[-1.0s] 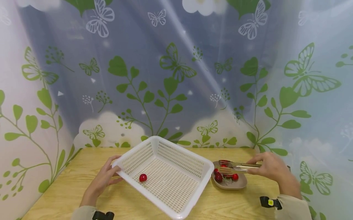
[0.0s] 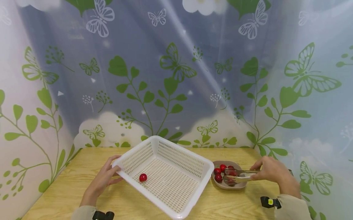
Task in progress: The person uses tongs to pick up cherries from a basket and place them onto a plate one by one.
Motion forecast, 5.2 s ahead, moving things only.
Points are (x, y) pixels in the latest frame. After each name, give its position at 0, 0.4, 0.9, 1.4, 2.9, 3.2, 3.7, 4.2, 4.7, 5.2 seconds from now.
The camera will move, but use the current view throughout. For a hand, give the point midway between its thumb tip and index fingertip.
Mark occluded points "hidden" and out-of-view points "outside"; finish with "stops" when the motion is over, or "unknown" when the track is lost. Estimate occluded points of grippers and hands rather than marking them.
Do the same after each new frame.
metal tongs: (248, 175) (247, 167) (243, 159) (220, 157) (157, 162) (156, 162) (157, 163) (159, 160) (159, 159) (160, 157)
red cherry: (143, 177) (143, 177) (143, 177) (143, 177) (143, 177) (143, 177) (142, 175) (143, 171) (141, 169) (142, 168)
right hand: (246, 171) (243, 165) (238, 157) (217, 155) (160, 156) (159, 160) (160, 160) (161, 156) stops

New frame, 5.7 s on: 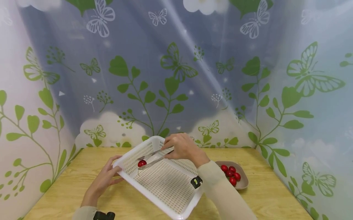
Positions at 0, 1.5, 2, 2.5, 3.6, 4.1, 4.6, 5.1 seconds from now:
metal tongs: (162, 154) (192, 151) (211, 154) (231, 157) (250, 172) (250, 172) (250, 166) (258, 157)
red cherry: (142, 164) (169, 157) (186, 157) (203, 160) (226, 176) (227, 178) stops
right hand: (164, 152) (192, 150) (211, 152) (228, 156) (246, 169) (245, 170) (245, 164) (253, 154)

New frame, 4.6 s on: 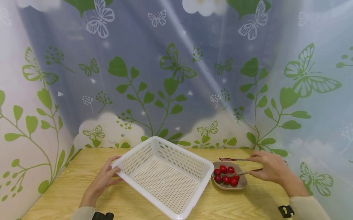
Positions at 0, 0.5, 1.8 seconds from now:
metal tongs: (248, 166) (256, 157) (262, 168)
right hand: (244, 164) (252, 155) (259, 165)

